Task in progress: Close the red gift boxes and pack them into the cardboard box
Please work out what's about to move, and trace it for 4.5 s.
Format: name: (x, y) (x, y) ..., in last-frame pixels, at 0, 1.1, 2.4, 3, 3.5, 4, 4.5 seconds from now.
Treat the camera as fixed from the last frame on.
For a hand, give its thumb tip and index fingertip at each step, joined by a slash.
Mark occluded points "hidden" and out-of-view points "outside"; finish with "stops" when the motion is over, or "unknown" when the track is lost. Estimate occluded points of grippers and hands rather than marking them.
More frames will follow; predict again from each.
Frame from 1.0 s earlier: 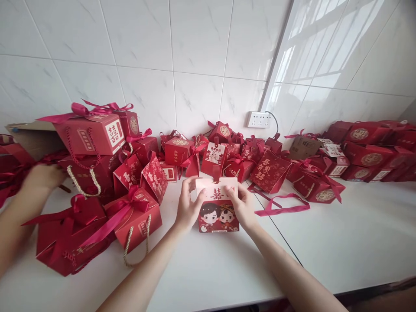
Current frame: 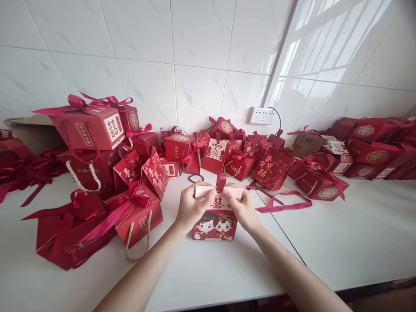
left hand: (216, 190)/(215, 192) (218, 191)/(217, 195) (216, 191)/(216, 198) (217, 192)/(216, 196) (218, 192)/(215, 194) (214, 185)/(213, 186) (207, 181)/(207, 185)
right hand: (222, 190)/(221, 195) (223, 190)/(221, 196) (223, 190)/(227, 202) (223, 190)/(225, 200) (224, 190)/(225, 199) (223, 185)/(220, 188) (221, 188)/(220, 180)

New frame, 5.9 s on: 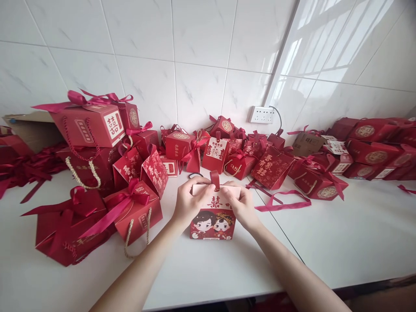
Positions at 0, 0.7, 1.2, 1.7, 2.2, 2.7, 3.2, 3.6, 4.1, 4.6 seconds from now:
right hand: (221, 187)/(218, 194) (223, 190)/(224, 185) (224, 190)/(224, 190) stops

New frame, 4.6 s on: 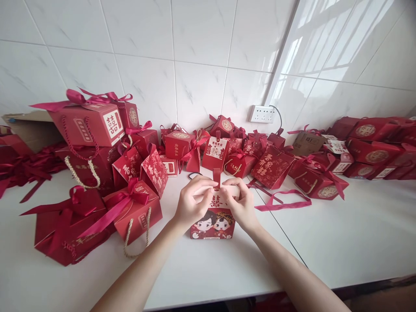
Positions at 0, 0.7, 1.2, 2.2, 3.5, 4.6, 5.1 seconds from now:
red gift box with cartoon couple: (213, 216) (212, 215) (213, 211) (220, 207) (217, 207) (220, 210) (220, 210)
left hand: (212, 189)/(219, 187) (210, 186)/(212, 182) (207, 180)/(205, 174) (202, 183)/(207, 193) (202, 182)/(212, 185) (202, 182)/(203, 195) (202, 182)/(207, 193)
right hand: (223, 187)/(223, 188) (222, 186)/(221, 183) (225, 184)/(222, 193) (240, 183)/(234, 191) (234, 187)/(241, 172) (241, 185)/(237, 182) (241, 184)/(237, 181)

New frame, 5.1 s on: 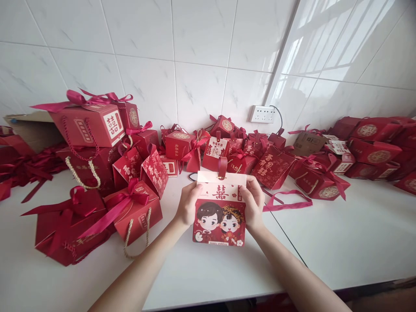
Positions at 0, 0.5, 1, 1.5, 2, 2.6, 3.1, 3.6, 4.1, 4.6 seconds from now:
red gift box with cartoon couple: (220, 211) (220, 211) (232, 184) (240, 192) (238, 190) (217, 181) (215, 181) (217, 183) (227, 181) (227, 188)
left hand: (202, 183)/(207, 194) (201, 184)/(206, 194) (197, 177)/(201, 170) (223, 207)/(215, 171) (223, 206)/(213, 170) (205, 178)/(203, 169) (206, 177)/(201, 167) (199, 176)/(208, 182) (107, 144)/(114, 143) (224, 206)/(214, 175)
right hand: (241, 185)/(237, 182) (241, 185)/(237, 182) (256, 175)/(254, 172) (253, 174)/(252, 171) (252, 174)/(251, 172) (233, 177)/(229, 175) (230, 179)/(231, 182) (239, 175)/(233, 178) (255, 174)/(248, 177) (252, 171)/(248, 170)

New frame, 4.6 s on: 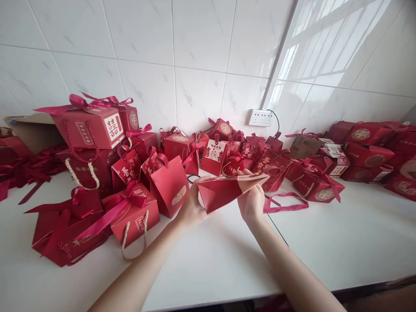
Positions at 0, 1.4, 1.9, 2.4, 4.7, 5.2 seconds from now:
red gift box with cartoon couple: (225, 190) (218, 182) (214, 182) (218, 180) (227, 196) (228, 194)
left hand: (222, 208)/(212, 177) (200, 178)/(203, 183) (195, 177)/(199, 182) (209, 195)/(192, 166) (214, 223)/(212, 194) (214, 219)/(211, 194)
right hand: (249, 174)/(245, 172) (241, 175)/(239, 182) (238, 175)/(237, 185) (238, 177)/(235, 177) (251, 176)/(244, 182) (253, 174)/(247, 180)

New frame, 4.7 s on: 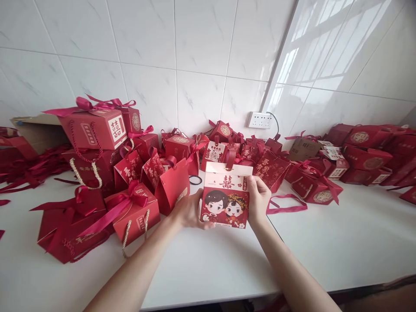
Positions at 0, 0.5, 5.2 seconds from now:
plain red gift box with gold emblem: (173, 185) (173, 185) (197, 192)
left hand: (213, 223)/(212, 195) (213, 219)/(211, 195) (193, 178)/(197, 177)

